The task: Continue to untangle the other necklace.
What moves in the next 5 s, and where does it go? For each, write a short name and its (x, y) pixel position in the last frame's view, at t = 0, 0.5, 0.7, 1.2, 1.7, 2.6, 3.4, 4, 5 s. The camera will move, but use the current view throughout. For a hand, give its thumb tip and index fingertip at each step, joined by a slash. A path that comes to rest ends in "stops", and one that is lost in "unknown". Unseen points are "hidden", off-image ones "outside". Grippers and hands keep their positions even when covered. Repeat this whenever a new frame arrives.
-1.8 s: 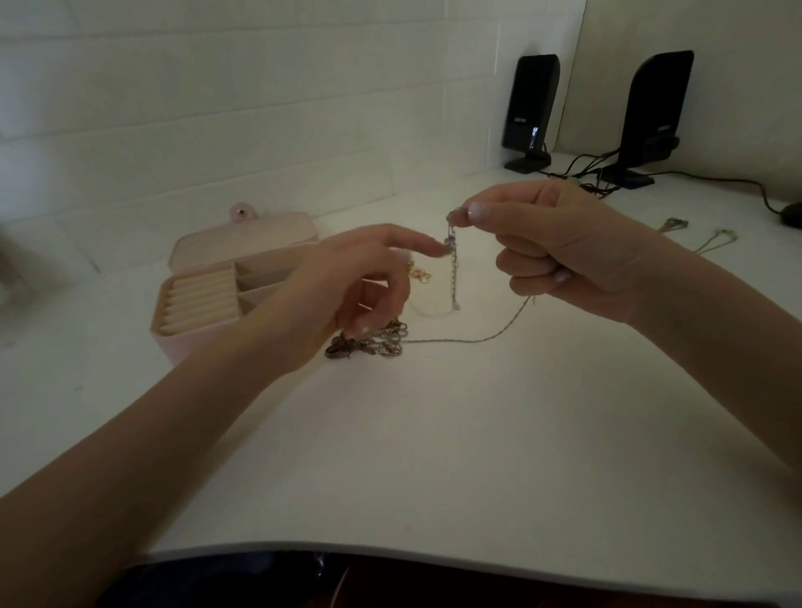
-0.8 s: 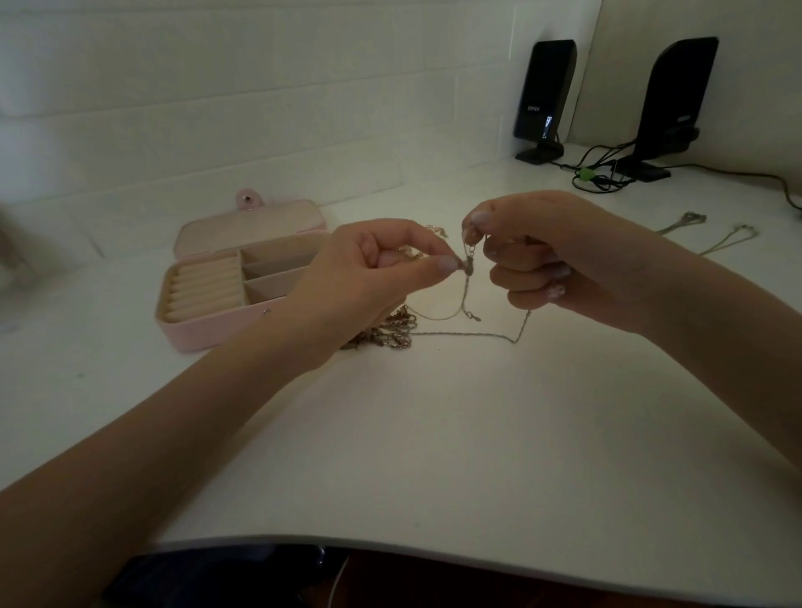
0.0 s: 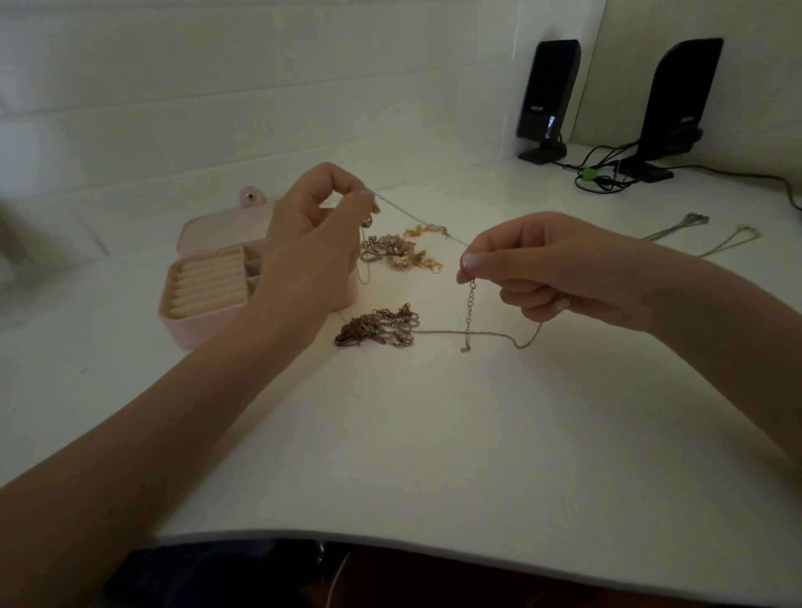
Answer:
thin silver pendant necklace: (367, 226) (381, 225) (403, 261) (450, 251) (493, 246) (502, 203) (459, 294) (492, 280) (642, 201)
left hand: (362, 202)/(361, 214) (381, 188)/(382, 205) (419, 214)/(417, 229) (442, 254)/(439, 274) (444, 254)/(451, 280) (433, 263)/(429, 268) (489, 266)/(493, 261) (415, 214)/(431, 204) (449, 259)/(450, 275)
right hand: (467, 272)/(463, 295) (474, 262)/(493, 324) (447, 304)/(463, 310) (469, 219)/(467, 239) (492, 184)/(490, 217) (542, 124)/(536, 155) (482, 187)/(476, 205) (537, 198)/(538, 201) (680, 31)/(668, 92)

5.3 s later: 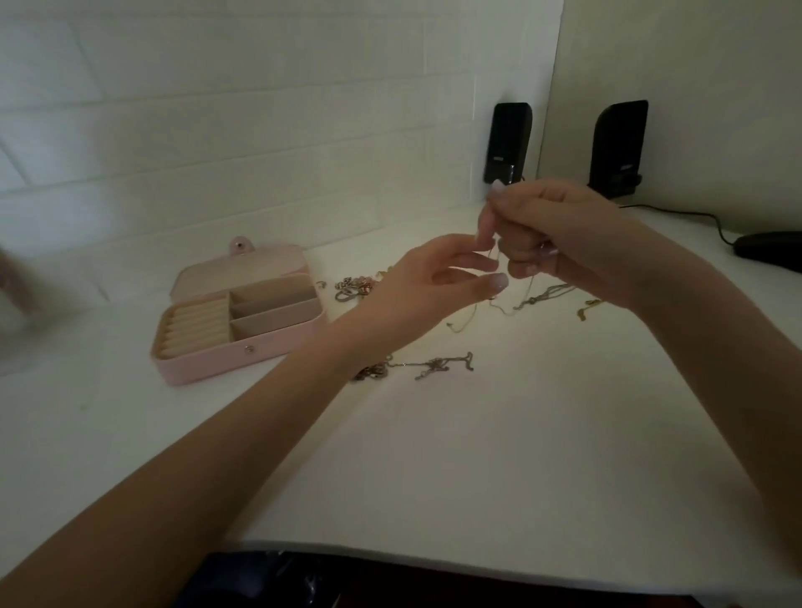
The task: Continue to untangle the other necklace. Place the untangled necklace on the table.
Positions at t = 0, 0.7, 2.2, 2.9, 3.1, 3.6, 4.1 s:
thin silver pendant necklace: (493, 298) (517, 249) (450, 324) (738, 215) (796, 239) (763, 276) (740, 266)
left hand: (506, 280)/(497, 251) (391, 219)/(403, 235) (413, 235)/(442, 252) (662, 276)/(667, 278) (727, 257)/(725, 257) (737, 285)/(755, 275) (694, 255)/(712, 257)
right hand: (490, 192)/(479, 243) (502, 199)/(486, 221) (453, 268)/(458, 262) (762, 169)/(778, 158) outside (692, 303)/(692, 311) (677, 302)/(658, 307)

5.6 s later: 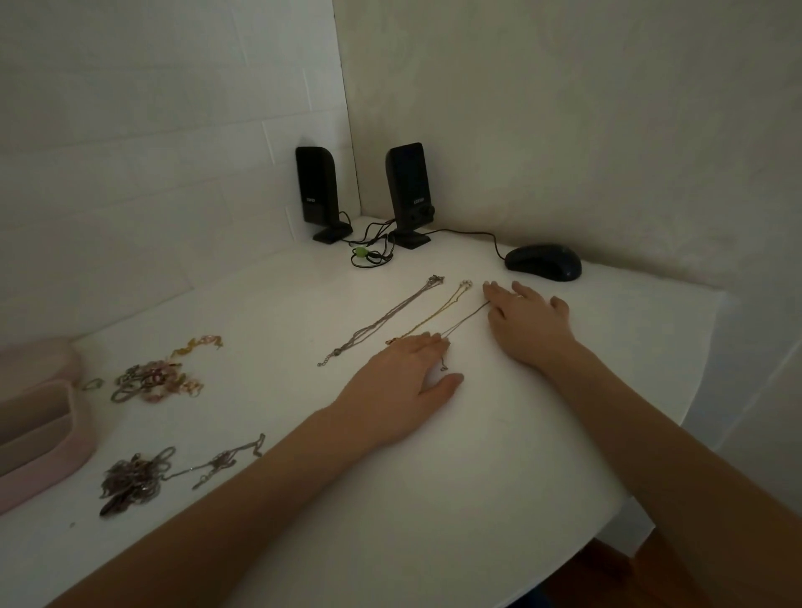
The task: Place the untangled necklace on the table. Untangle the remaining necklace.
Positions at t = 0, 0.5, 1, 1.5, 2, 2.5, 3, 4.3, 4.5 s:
thin silver pendant necklace: (464, 321) (467, 317) (470, 321) (456, 327) (444, 335) stops
tangled bunch of dark silver chains: (135, 479) (135, 479) (135, 479) (135, 479) (135, 479) (106, 489) (121, 484) (105, 489) (104, 495)
left hand: (460, 369)/(453, 330) (462, 369)/(457, 309) (462, 362)/(459, 310) (436, 365)/(435, 310) (209, 475)/(221, 441) (132, 414)/(104, 402) (141, 424)/(139, 425) (74, 380)/(86, 402) (109, 389)/(116, 407)
right hand: (497, 304)/(489, 277) (496, 306)/(491, 279) (499, 303)/(506, 276) (498, 304)/(492, 273) (248, 435)/(250, 401) (110, 455)/(135, 439) (136, 379)/(140, 388) (140, 423)/(151, 441) (93, 434)/(119, 434)

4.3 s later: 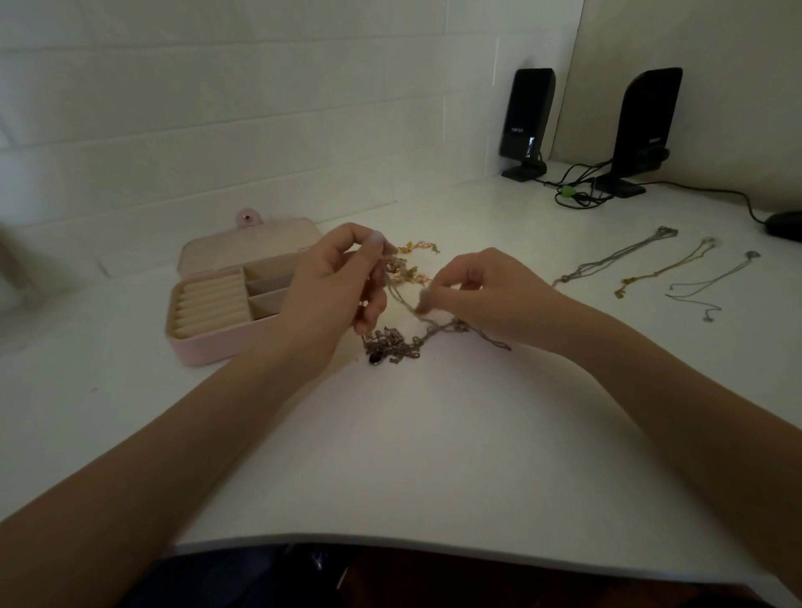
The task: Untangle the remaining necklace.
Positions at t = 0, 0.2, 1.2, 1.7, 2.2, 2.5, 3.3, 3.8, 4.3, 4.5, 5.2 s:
left hand: (377, 237)/(390, 257) (403, 251)/(408, 268) (396, 248)/(397, 266) (381, 236)/(387, 257) (391, 242)/(393, 258) (380, 235)/(389, 254) (421, 267)/(420, 277) (411, 269)/(410, 277) (411, 286)/(406, 292) (411, 288)/(408, 288) (436, 281)/(423, 284)
right hand: (415, 290)/(417, 310) (395, 285)/(402, 294) (454, 222)/(469, 233) (414, 278)/(424, 285) (403, 275)/(407, 286) (418, 269)/(428, 279) (425, 248)/(423, 265) (427, 240)/(421, 267) (430, 235)/(417, 256) (431, 234)/(427, 251) (437, 238)/(437, 246)

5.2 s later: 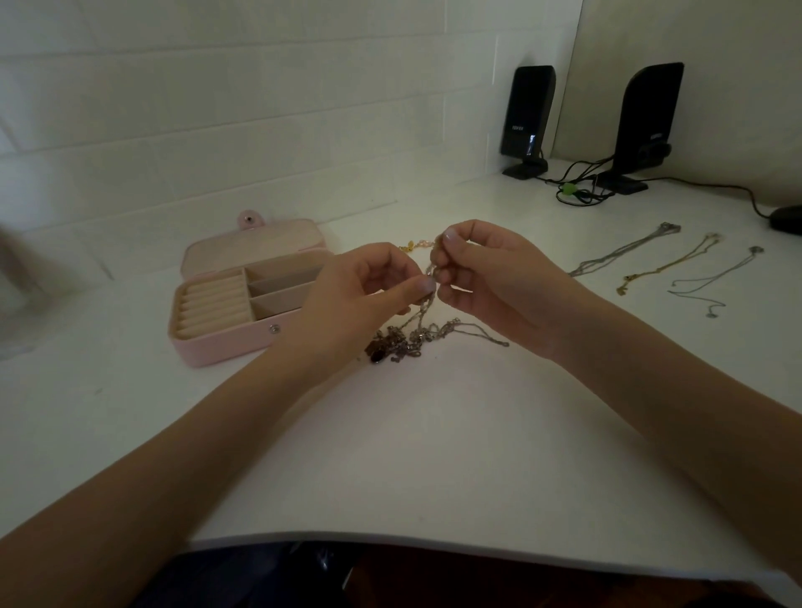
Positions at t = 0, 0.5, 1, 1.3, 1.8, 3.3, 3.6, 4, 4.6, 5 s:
left hand: (437, 279)/(424, 282) (404, 269)/(403, 280) (421, 273)/(423, 278) (442, 289)/(438, 289) (428, 283)/(436, 294) (411, 261)/(400, 259) (417, 268)/(414, 266) (414, 268)/(420, 279) (401, 254)/(414, 265) (416, 268)/(412, 262)
right hand: (437, 236)/(437, 245) (461, 216)/(456, 222) (461, 216)/(461, 228) (438, 227)/(442, 237) (445, 213)/(447, 223) (417, 275)/(404, 251) (419, 285)/(413, 243) (424, 268)/(409, 243) (413, 269)/(409, 265) (413, 267)/(410, 280)

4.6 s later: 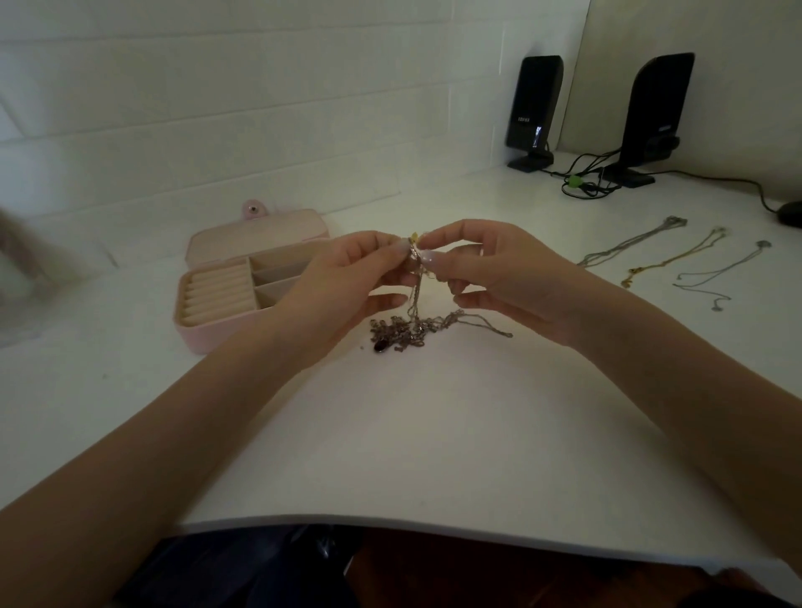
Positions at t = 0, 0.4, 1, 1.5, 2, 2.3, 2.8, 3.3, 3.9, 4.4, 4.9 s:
left hand: (406, 244)/(418, 255) (420, 258)/(416, 251) (427, 264)/(419, 266) (420, 265)/(429, 269) (410, 241)/(410, 248) (399, 234)/(411, 229) (421, 256)/(434, 255) (413, 246)/(420, 247) (411, 256)/(417, 244) (395, 240)/(413, 252) (402, 243)/(421, 254)
right hand: (417, 258)/(413, 255) (417, 257)/(414, 270) (420, 256)/(418, 271) (431, 249)/(434, 256) (414, 266)/(420, 296) (418, 258)/(411, 283) (431, 247)/(443, 265) (413, 264)/(424, 275) (436, 240)/(429, 256) (445, 239)/(439, 259) (405, 262)/(405, 288)

